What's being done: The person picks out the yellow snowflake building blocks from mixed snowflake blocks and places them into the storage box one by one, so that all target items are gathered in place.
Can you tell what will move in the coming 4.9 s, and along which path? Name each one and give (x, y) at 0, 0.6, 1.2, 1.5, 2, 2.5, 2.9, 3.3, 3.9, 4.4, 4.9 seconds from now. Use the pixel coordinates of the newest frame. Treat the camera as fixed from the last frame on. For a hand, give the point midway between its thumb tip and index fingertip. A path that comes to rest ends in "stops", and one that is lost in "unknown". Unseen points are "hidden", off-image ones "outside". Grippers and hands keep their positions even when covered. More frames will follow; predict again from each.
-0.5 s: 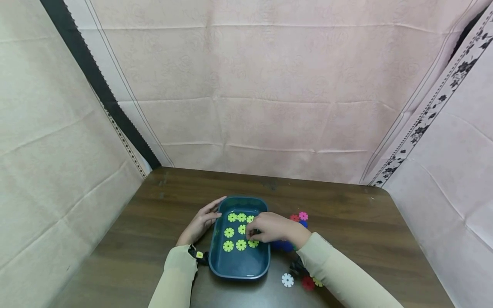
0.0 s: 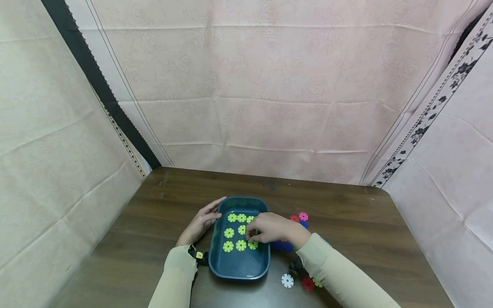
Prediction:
yellow snowflake block: (318, 282) (318, 282) (318, 282) (318, 282) (318, 280) (320, 277) (319, 275) (320, 268) (320, 265) (320, 264) (309, 254)
right hand: (247, 241) (266, 206) (301, 226) (313, 253) (318, 278) (317, 275) (318, 275) (318, 268) (319, 263) (319, 261) (308, 251)

